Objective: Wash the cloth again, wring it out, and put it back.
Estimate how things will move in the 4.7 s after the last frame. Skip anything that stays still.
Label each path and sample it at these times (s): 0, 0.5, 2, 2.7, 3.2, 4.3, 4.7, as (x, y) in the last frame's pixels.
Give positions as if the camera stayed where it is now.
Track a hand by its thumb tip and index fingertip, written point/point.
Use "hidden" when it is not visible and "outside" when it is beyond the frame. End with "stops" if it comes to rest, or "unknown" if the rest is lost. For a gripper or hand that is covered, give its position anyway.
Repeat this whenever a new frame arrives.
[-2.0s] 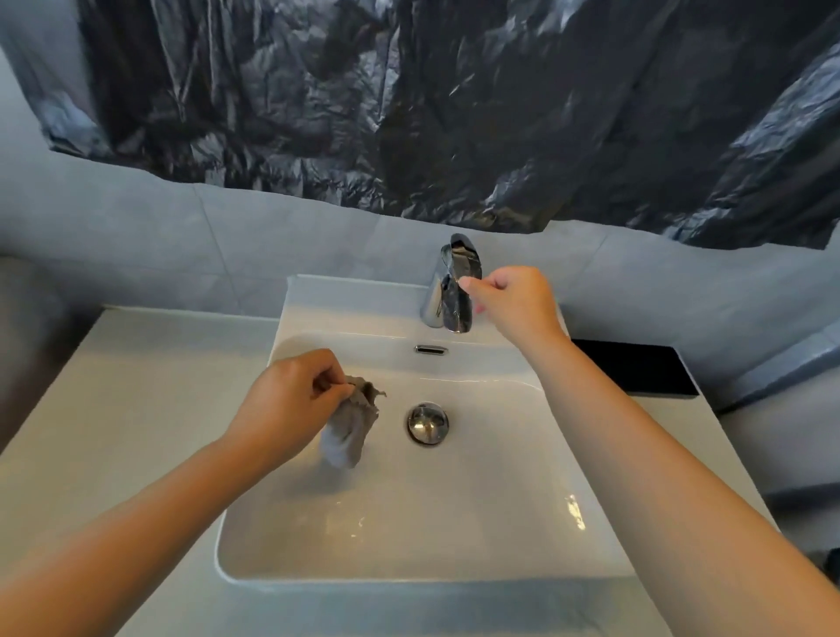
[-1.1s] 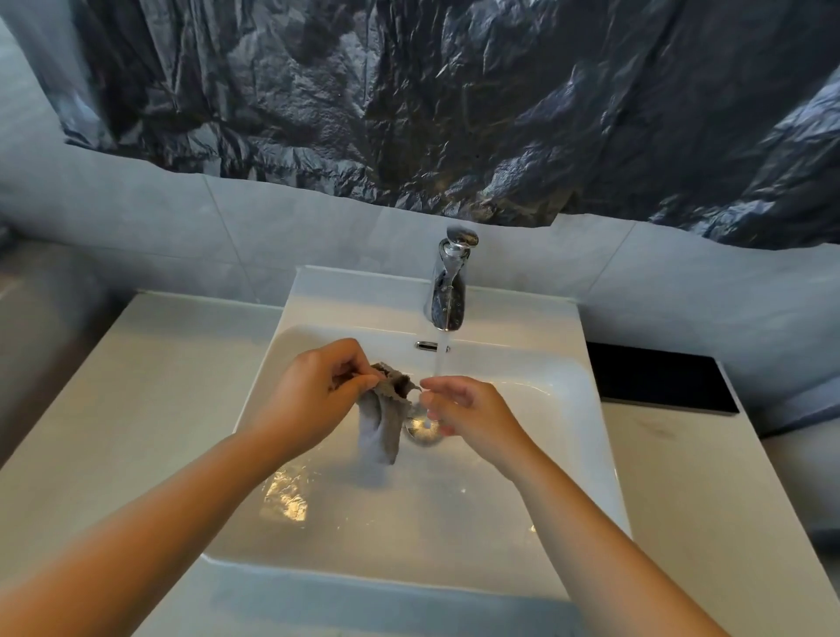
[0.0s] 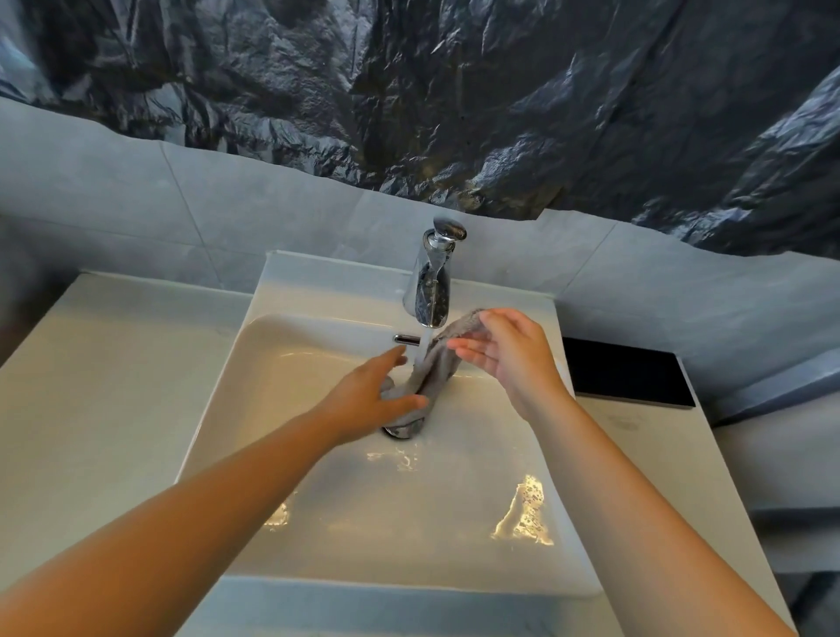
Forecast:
gray cloth: (430, 373) (393, 392) (394, 396) (386, 413) (414, 383) (403, 387) (413, 392)
left hand: (426, 396)/(408, 346) (396, 326)/(407, 348) (396, 317)/(390, 336) (393, 352)/(411, 376) (387, 343)/(385, 377) (394, 337)/(411, 373) (403, 355)/(409, 377)
right hand: (481, 314)/(473, 317) (430, 363)/(426, 352) (421, 385)/(396, 396) (419, 351)/(418, 367) (456, 343)/(440, 355) (422, 345)/(423, 355) (436, 353)/(428, 379)

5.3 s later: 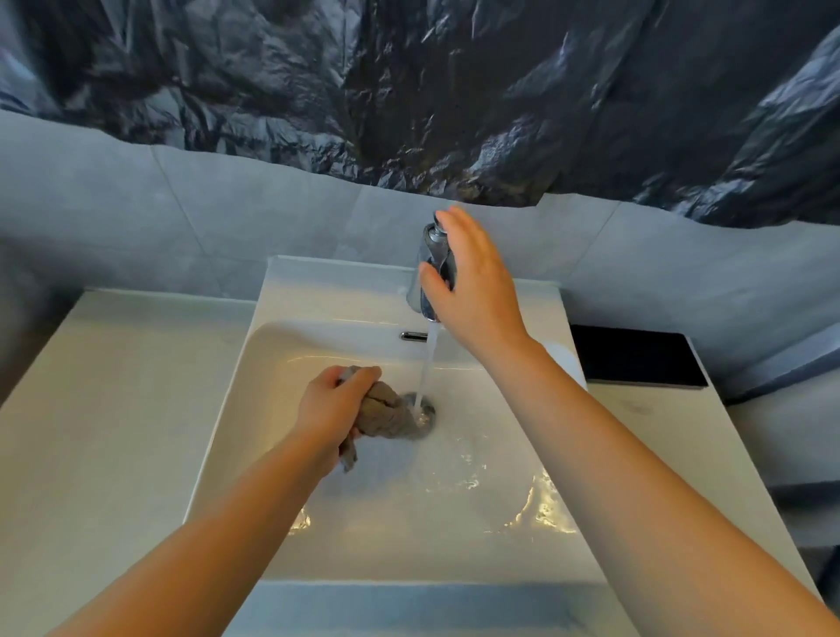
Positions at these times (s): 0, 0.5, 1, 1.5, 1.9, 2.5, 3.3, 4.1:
gray cloth: (375, 411) (339, 421) (382, 415) (399, 440) (431, 443) (418, 427) (456, 362) (423, 473)
left hand: (376, 367)/(374, 382) (341, 369)/(340, 382) (386, 372)/(396, 391) (403, 395)/(407, 396) (392, 399)/(377, 397) (414, 392)/(403, 371) (377, 274)/(350, 305) (370, 432)/(350, 458)
right hand: (421, 261)/(443, 207) (417, 301)/(437, 246) (411, 431)/(406, 406) (430, 418)/(423, 403) (452, 405)/(459, 419) (489, 377)/(487, 389) (560, 324)/(534, 318) (474, 442)/(458, 441)

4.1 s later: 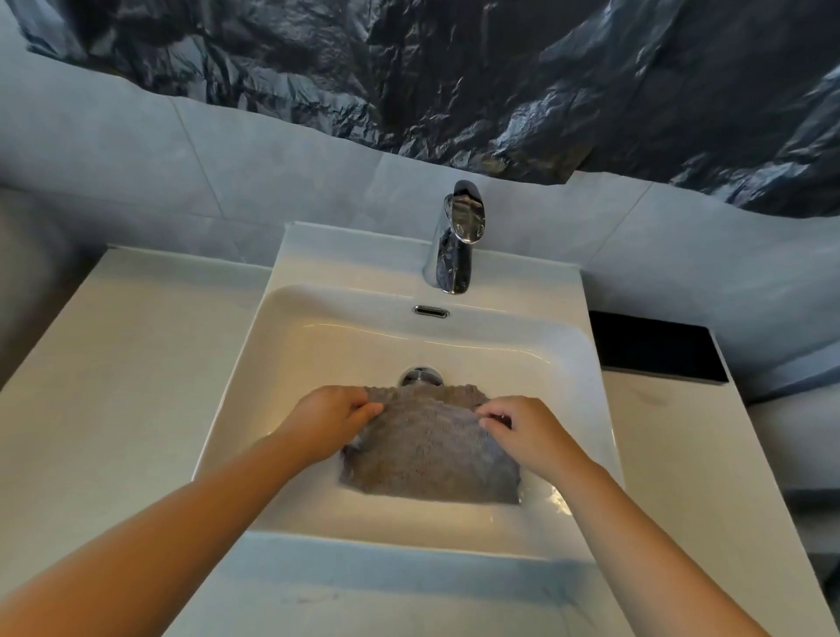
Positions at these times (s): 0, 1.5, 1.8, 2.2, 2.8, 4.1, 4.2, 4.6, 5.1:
gray cloth: (428, 447) (427, 443) (428, 444) (437, 407) (435, 470) (426, 403) (424, 397) (425, 417) (458, 406)
left hand: (378, 402)/(357, 426) (367, 409)/(359, 403) (379, 406)/(376, 401) (364, 371)/(361, 357) (350, 405)/(359, 407) (461, 475)/(449, 424) (471, 457)/(460, 424) (443, 431)/(443, 443) (468, 450)/(445, 451)
right hand: (481, 420)/(466, 418) (476, 403)/(473, 407) (476, 403)/(474, 405) (509, 395)/(510, 390) (503, 437)/(509, 440) (438, 371)/(439, 368) (436, 349)/(435, 351) (466, 353)/(450, 368) (466, 342)/(470, 390)

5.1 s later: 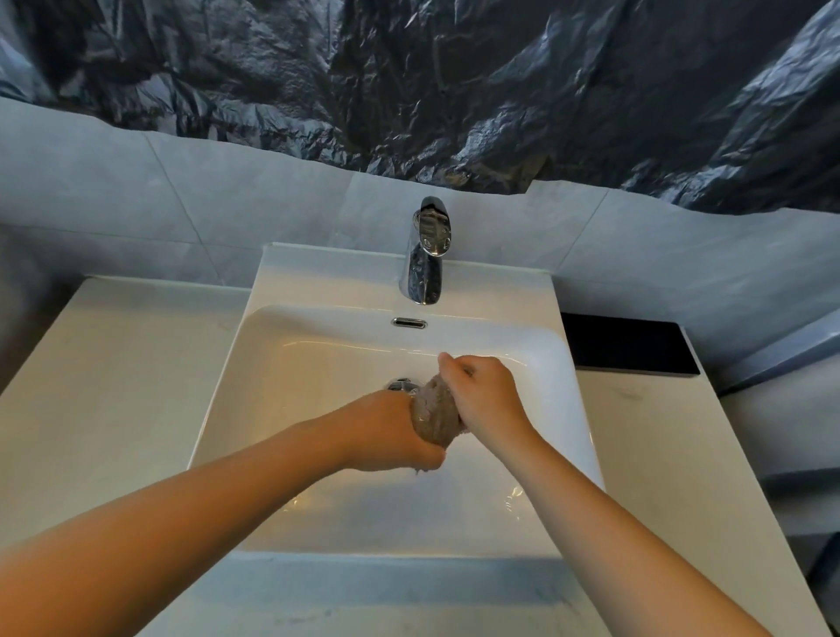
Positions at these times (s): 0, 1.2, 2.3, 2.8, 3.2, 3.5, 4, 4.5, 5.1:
gray cloth: (434, 411) (435, 401) (444, 412) (441, 404) (451, 413) (446, 412) (457, 400) (483, 416) (593, 518)
left hand: (445, 452)/(424, 455) (428, 443)/(413, 437) (430, 423)/(426, 408) (442, 436)/(420, 433) (453, 468)/(437, 455) (437, 439)/(426, 435) (446, 415)/(443, 407) (507, 421)/(478, 429) (600, 516)/(578, 505)
right hand: (439, 349)/(446, 395) (451, 353)/(443, 396) (450, 400)/(456, 419) (467, 356)/(450, 359) (481, 359)/(455, 390) (453, 363)/(451, 407) (465, 363)/(461, 391) (504, 390)/(494, 379) (659, 513)/(617, 504)

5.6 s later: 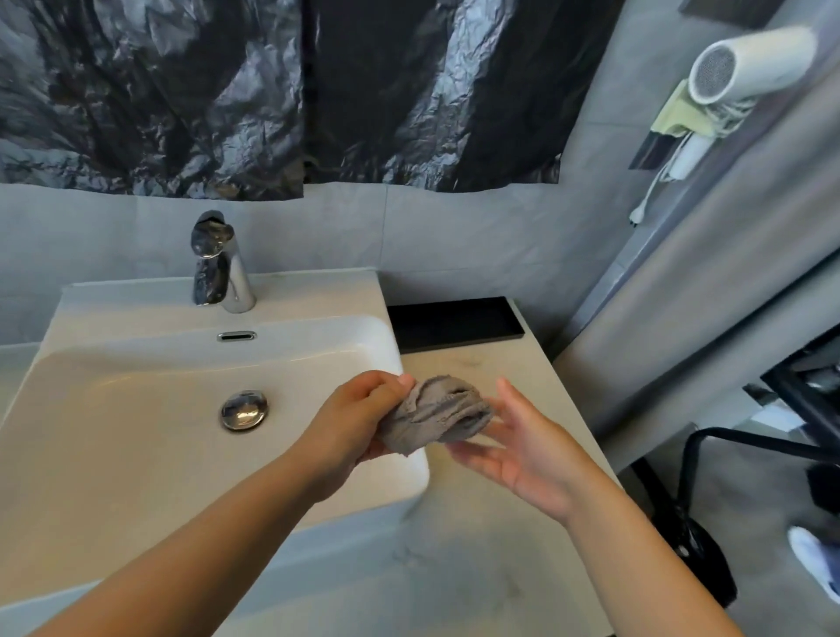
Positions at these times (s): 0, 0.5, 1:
gray cloth: (433, 412) (527, 345) (502, 320)
left hand: (407, 374)/(418, 397) (511, 330)/(507, 358) (502, 310)/(484, 315)
right hand: (486, 380)/(457, 396) (554, 328)/(543, 310) (517, 310)/(517, 310)

